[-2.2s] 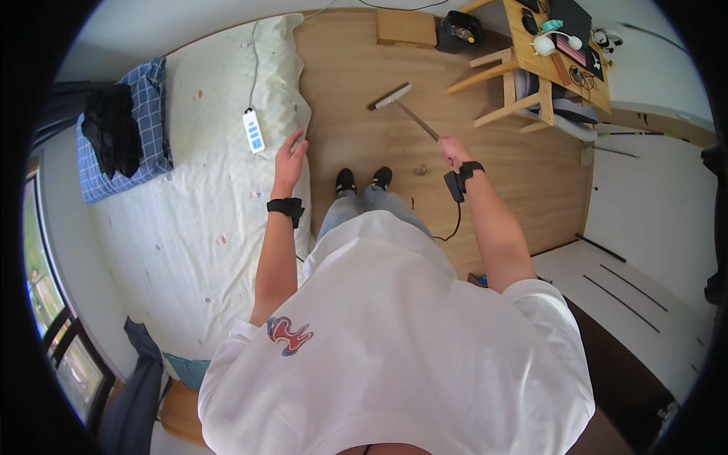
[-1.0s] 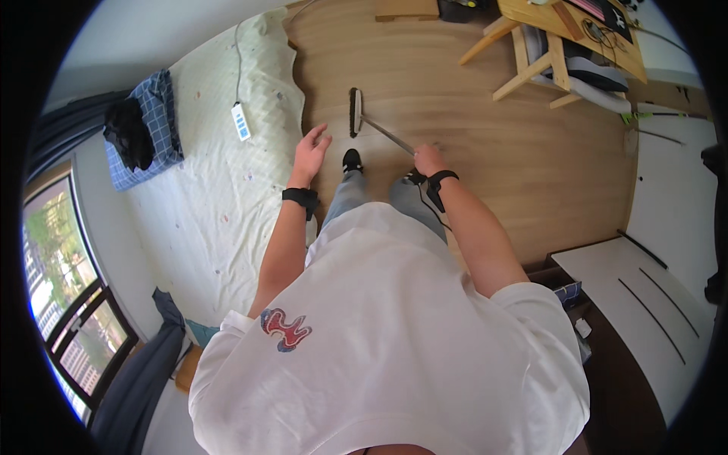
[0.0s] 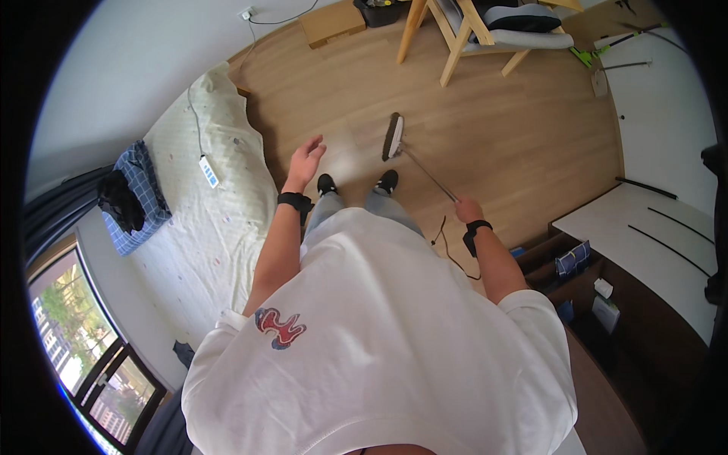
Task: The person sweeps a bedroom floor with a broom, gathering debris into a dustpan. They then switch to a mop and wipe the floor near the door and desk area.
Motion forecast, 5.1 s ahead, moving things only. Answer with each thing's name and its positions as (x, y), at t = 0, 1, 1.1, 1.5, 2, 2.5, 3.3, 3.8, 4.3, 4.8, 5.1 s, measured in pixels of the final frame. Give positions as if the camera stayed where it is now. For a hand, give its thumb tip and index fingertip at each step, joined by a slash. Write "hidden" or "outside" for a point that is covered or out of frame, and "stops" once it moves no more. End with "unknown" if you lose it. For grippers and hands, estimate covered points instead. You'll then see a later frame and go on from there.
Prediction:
long-handled broom with white head and dark bristles: (405, 148) (384, 161) (371, 163) (292, 204) (286, 250) (321, 211) (410, 168) (447, 169) (462, 185) (430, 194) (400, 204)
left hand: (322, 147)/(320, 138) (270, 219)/(268, 211) (264, 230)/(262, 222) (255, 253)/(253, 245) (264, 272)/(262, 264) (280, 260)/(276, 252) (310, 227)/(303, 217) (349, 210)/(342, 197) (358, 206)/(354, 191) (337, 212)/(336, 199) (334, 210)/(334, 198)
right hand: (457, 204)/(458, 203) (435, 192)/(442, 197) (424, 190)/(432, 194) (355, 209)/(363, 207) (336, 235)/(339, 233) (388, 212)/(385, 210) (475, 197)/(475, 195) (493, 204)/(496, 207) (496, 235)/(496, 235) (472, 235)/(473, 232) (450, 241)/(451, 236)

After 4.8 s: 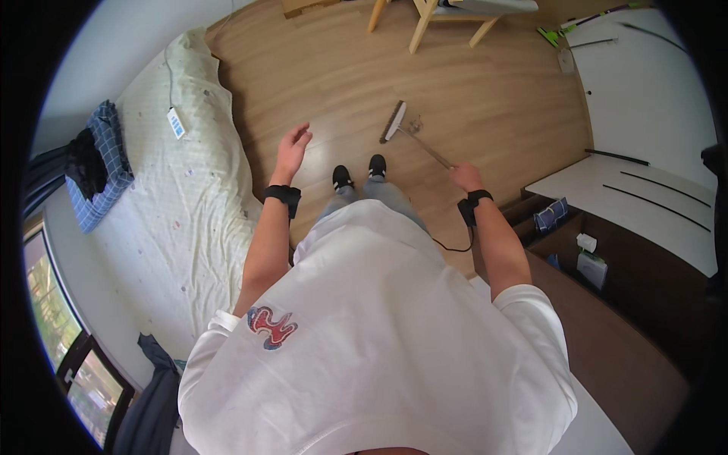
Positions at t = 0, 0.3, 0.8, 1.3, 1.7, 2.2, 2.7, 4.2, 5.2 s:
long-handled broom with white head and dark bristles: (404, 130) (373, 137) (381, 140) (427, 130) (461, 128) (481, 132) (490, 137) (510, 87) (477, 126)
left hand: (308, 134)/(307, 125) (304, 134)/(304, 126) (330, 130)/(328, 123) (405, 126)/(399, 118) (427, 124)/(421, 116) (439, 118)/(433, 110) (448, 113)/(441, 104) (474, 53)/(474, 52) (469, 85)/(471, 86)
right hand: (451, 169)/(451, 168) (429, 172)/(428, 170) (434, 172)/(435, 174) (474, 163)/(472, 164) (500, 165)/(498, 167) (514, 170)/(511, 172) (511, 167)/(508, 168) (504, 119)/(499, 118) (441, 149)/(440, 149)

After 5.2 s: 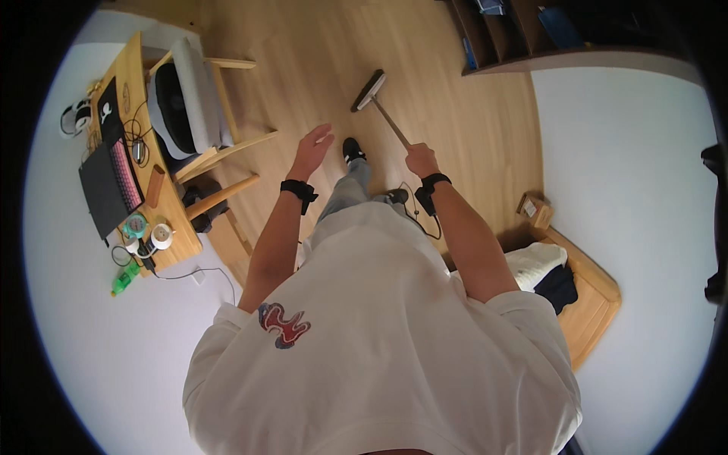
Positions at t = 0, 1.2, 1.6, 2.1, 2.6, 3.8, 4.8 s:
long-handled broom with white head and dark bristles: (377, 101) (447, 175) (459, 195) (468, 222) (476, 232) (535, 186) (451, 236)
left hand: (332, 137)/(330, 126) (377, 156)/(378, 146) (397, 166)/(399, 156) (435, 177)/(436, 168) (480, 206)/(483, 197) (520, 175)/(520, 172) (484, 212)/(487, 211)
right hand: (408, 156)/(407, 152) (470, 233)/(465, 225) (475, 251)/(472, 240) (469, 276)/(468, 267) (465, 273)/(462, 270) (507, 221)/(503, 217) (406, 247)/(405, 241)

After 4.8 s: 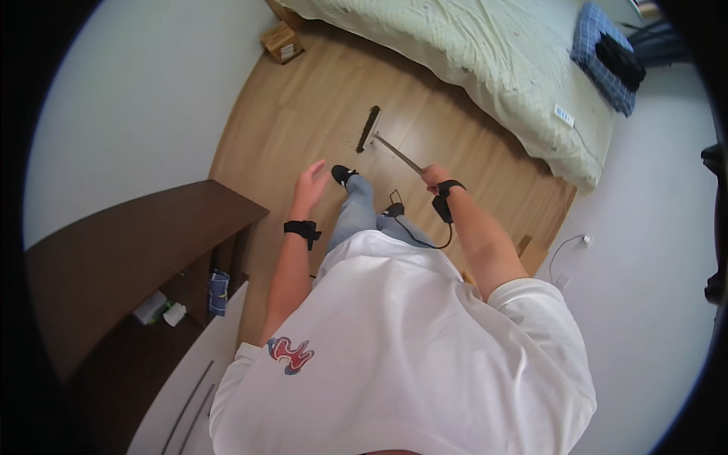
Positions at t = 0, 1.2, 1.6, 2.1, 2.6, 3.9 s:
long-handled broom with white head and dark bristles: (379, 138) (453, 229) (464, 228) (520, 167) (520, 142) (462, 229)
left hand: (327, 173)/(324, 161) (395, 195)/(397, 177) (415, 177)/(419, 161) (409, 151)/(410, 138) (440, 125)/(441, 116) (457, 172)/(463, 166)
right hand: (426, 175)/(422, 177) (471, 281)/(466, 281) (478, 276)/(475, 281) (500, 226)/(500, 219) (510, 182)/(508, 180) (419, 280)/(420, 271)

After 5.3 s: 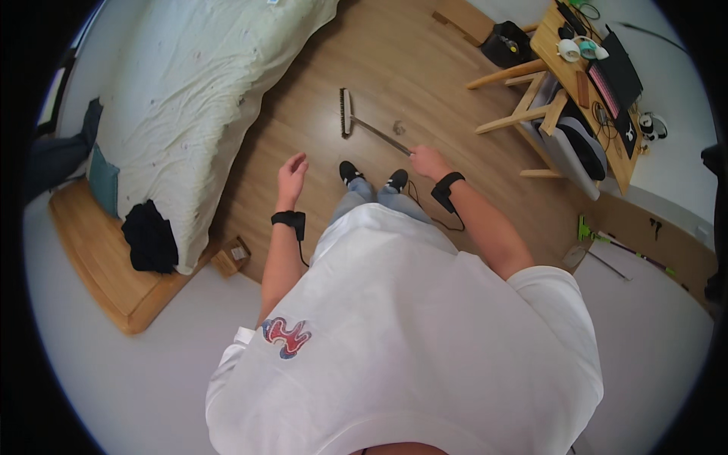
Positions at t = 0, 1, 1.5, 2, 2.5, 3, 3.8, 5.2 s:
long-handled broom with white head and dark bristles: (358, 121) (372, 126) (421, 120) (431, 119) (423, 70) (398, 31) (381, 5) (427, 90)
left hand: (304, 161)/(303, 153) (293, 161)/(290, 154) (321, 153)/(318, 146) (338, 131)/(334, 124) (350, 112)/(347, 105) (334, 67)/(331, 63) (321, 77)/(320, 78) (365, 64)/(366, 61)
right hand: (412, 158)/(410, 156) (440, 149)/(437, 145) (481, 152)/(476, 150) (481, 151)/(478, 148) (472, 117)/(470, 112) (454, 52)/(454, 52) (413, 22)/(413, 23) (443, 145)/(439, 138)

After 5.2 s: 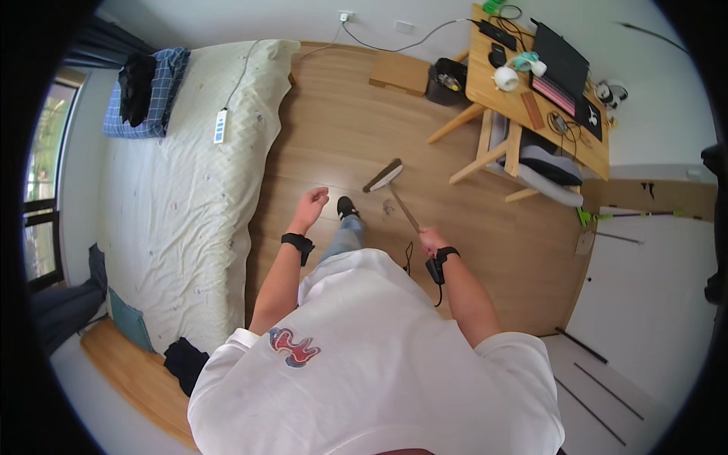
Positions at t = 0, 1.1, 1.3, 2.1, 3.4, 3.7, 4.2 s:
long-handled broom with white head and dark bristles: (391, 188) (422, 259) (420, 258) (372, 214) (427, 276) (437, 290) (448, 312)
left hand: (326, 197)/(326, 190) (361, 225)/(364, 215) (346, 221)/(349, 212) (318, 213)/(321, 205) (402, 271)/(406, 261) (430, 297)/(435, 287) (428, 297)/(432, 287)
right hand: (423, 237)/(418, 228) (435, 314)/(433, 307) (432, 314)/(431, 306) (395, 273)/(397, 271) (431, 338)/(429, 337) (435, 347)/(435, 346) (443, 362)/(441, 362)

